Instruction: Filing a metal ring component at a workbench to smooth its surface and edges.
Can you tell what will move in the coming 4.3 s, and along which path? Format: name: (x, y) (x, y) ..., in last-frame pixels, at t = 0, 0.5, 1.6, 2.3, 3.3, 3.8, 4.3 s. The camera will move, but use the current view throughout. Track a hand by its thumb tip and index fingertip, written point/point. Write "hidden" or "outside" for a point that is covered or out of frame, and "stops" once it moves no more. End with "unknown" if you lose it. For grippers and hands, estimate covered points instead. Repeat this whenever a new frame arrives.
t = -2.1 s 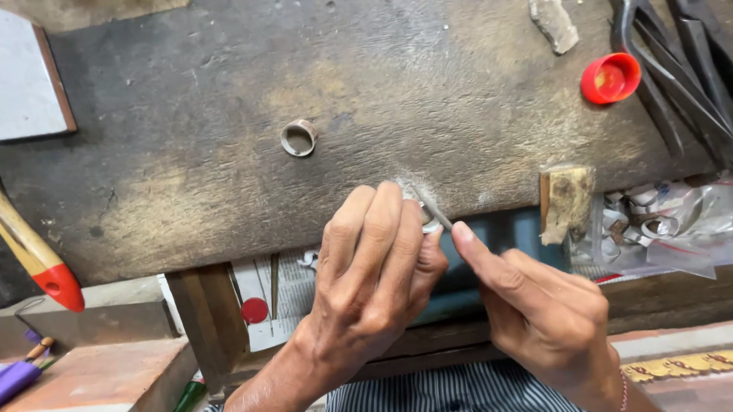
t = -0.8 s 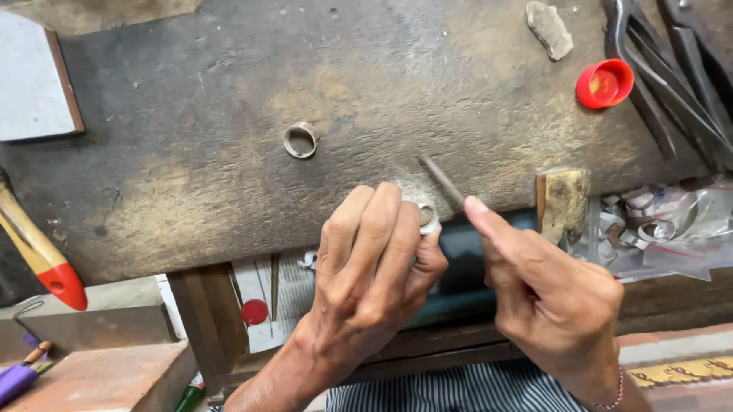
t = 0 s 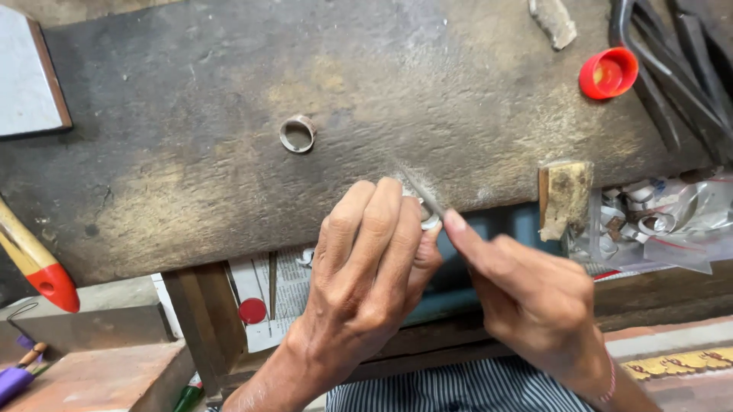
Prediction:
metal file with red handle: (428, 199) (425, 187) (424, 189) (433, 206) (425, 188) (428, 194) (464, 191)
right hand: (472, 256)/(456, 225) (473, 249)/(451, 215) (476, 248)/(451, 217) (476, 258)/(457, 226) (475, 253)/(453, 216) (476, 252)/(454, 221) (505, 257)/(493, 223)

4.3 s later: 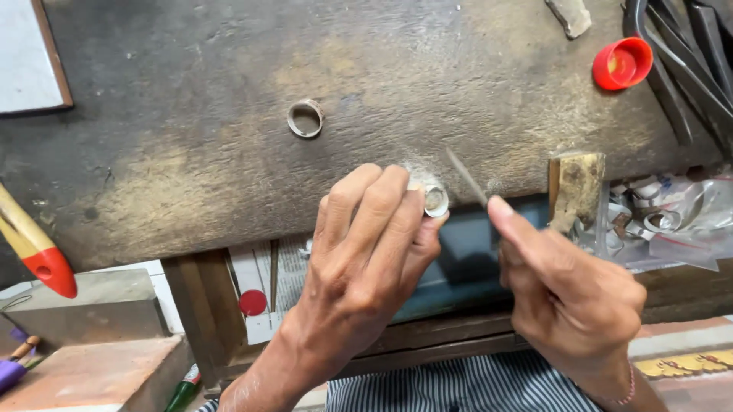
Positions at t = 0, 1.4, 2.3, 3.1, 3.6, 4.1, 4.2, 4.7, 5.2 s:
shiny silver ring: (434, 200) (434, 204) (436, 201) (440, 202) (438, 201) (437, 199) (435, 202) (492, 264) (489, 251)
metal file with red handle: (471, 182) (445, 200) (440, 184) (442, 195) (437, 188) (430, 171) (422, 166) (495, 223) (505, 217)
left hand: (433, 214)/(419, 198) (426, 210)/(422, 201) (432, 211)/(424, 198) (439, 208)/(427, 194) (431, 206)/(427, 194) (428, 205)/(425, 201) (431, 209)/(424, 200) (500, 280)/(485, 255) (501, 269)/(486, 244)
right hand: (511, 249)/(500, 214) (485, 256)/(470, 222) (489, 249)/(473, 216) (484, 247)/(467, 213) (486, 252)/(467, 216) (477, 237)/(459, 199) (484, 227)/(458, 189) (513, 260)/(507, 241) (511, 255)/(505, 243)

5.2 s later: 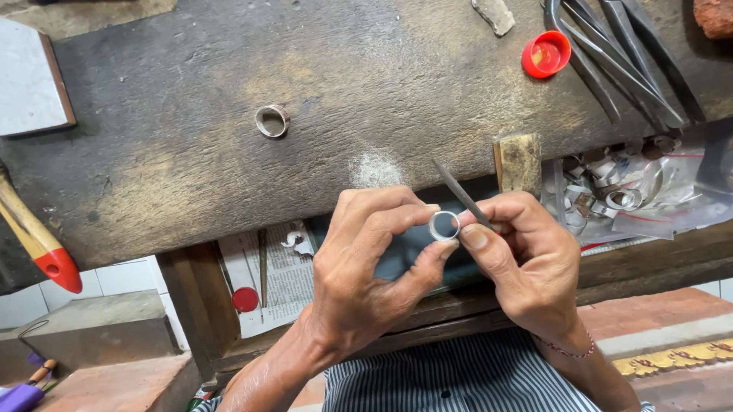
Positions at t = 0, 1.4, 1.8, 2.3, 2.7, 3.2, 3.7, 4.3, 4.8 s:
metal file with red handle: (463, 197) (455, 197) (454, 198) (449, 199) (467, 203) (472, 194) (457, 214) (471, 202) (466, 194)
left hand: (449, 237)/(430, 213) (458, 251)/(427, 224) (460, 254)/(427, 227) (455, 252)/(431, 222) (438, 249)/(431, 210) (432, 247)/(431, 209) (433, 252)/(428, 212) (439, 255)/(444, 215) (437, 249)/(434, 210)
right hand: (470, 231)/(466, 221) (468, 227)/(466, 218) (466, 227)/(461, 219) (467, 227)/(456, 219) (468, 234)/(469, 225) (474, 225)/(468, 217) (462, 238)/(466, 224) (472, 225)/(476, 213) (476, 220)/(475, 208)

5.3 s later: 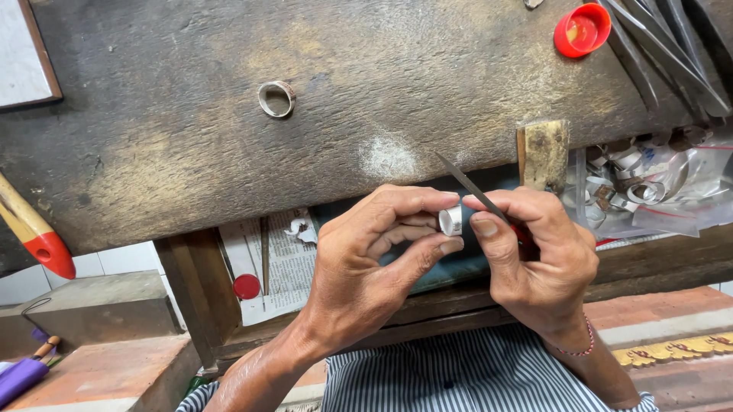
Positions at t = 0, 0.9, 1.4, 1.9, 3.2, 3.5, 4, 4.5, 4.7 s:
shiny silver ring: (450, 220) (393, 204) (390, 206) (390, 208) (409, 184) (411, 181) (414, 177) (417, 171) (418, 170)
metal file with red handle: (475, 191) (448, 181) (429, 183) (445, 175) (442, 162) (441, 162) (426, 171) (429, 180) (415, 162)
left hand: (453, 244)/(450, 203) (399, 225)/(385, 185) (394, 223)/(384, 189) (394, 223)/(385, 192) (414, 192)/(401, 169) (421, 194)/(399, 172) (425, 194)/(402, 171) (427, 187)/(402, 161) (426, 187)/(403, 160)
right hand: (484, 217)/(485, 202) (459, 214)/(474, 175) (453, 222)/(445, 196) (463, 228)/(465, 196) (476, 226)/(467, 190) (478, 228)/(470, 191) (468, 227)/(455, 193) (474, 230)/(457, 197) (470, 226)/(451, 189)

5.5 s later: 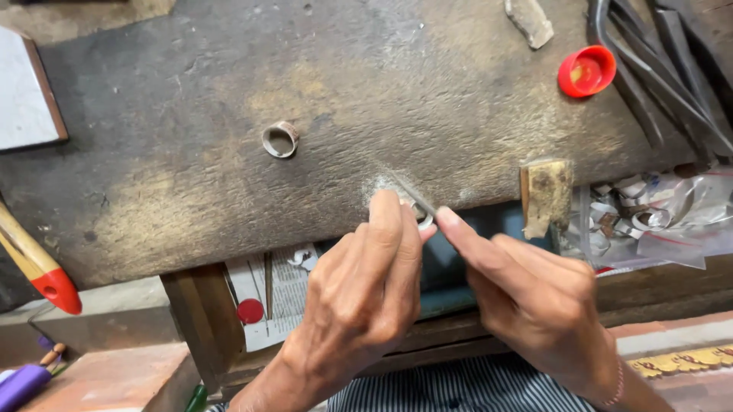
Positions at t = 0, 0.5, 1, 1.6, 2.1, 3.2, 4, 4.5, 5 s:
metal file with red handle: (419, 200) (429, 214) (416, 194) (429, 217) (413, 199) (415, 192) (421, 198) (450, 198) (422, 202)
left hand: (425, 234)/(408, 207) (430, 239)/(408, 205) (427, 239)/(407, 212) (421, 231)/(400, 207) (422, 234)/(404, 208) (423, 232)/(409, 213) (417, 233)/(410, 224) (425, 231)/(404, 207) (426, 226)/(407, 199)
right hand: (470, 257)/(449, 222) (477, 271)/(459, 234) (471, 258)/(454, 216) (477, 270)/(461, 239) (470, 264)/(449, 229) (472, 258)/(451, 223) (473, 262)/(454, 227) (489, 260)/(482, 227) (474, 264)/(456, 229)

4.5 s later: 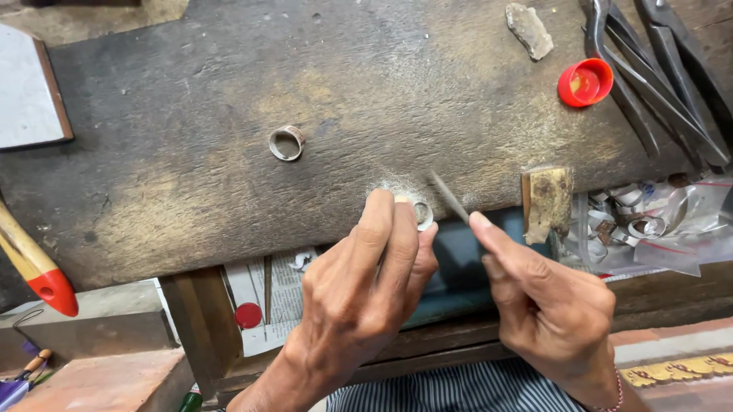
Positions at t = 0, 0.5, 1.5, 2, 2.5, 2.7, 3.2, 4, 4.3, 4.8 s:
metal file with red handle: (452, 199) (425, 203) (425, 206) (422, 189) (431, 205) (422, 193) (438, 188) (431, 204) (425, 182) (425, 196)
left hand: (429, 231)/(409, 207) (431, 226)/(411, 200) (422, 227)/(412, 205) (404, 233)/(409, 206) (415, 234)/(413, 213) (428, 227)/(410, 209) (429, 225)/(410, 210) stops
right hand: (491, 261)/(484, 229) (476, 265)/(459, 230) (471, 271)/(456, 233) (470, 258)/(453, 222) (473, 267)/(456, 231) (473, 265)/(455, 227) (481, 258)/(469, 221) (475, 267)/(459, 227) (478, 255)/(462, 213) (473, 256)/(455, 222)

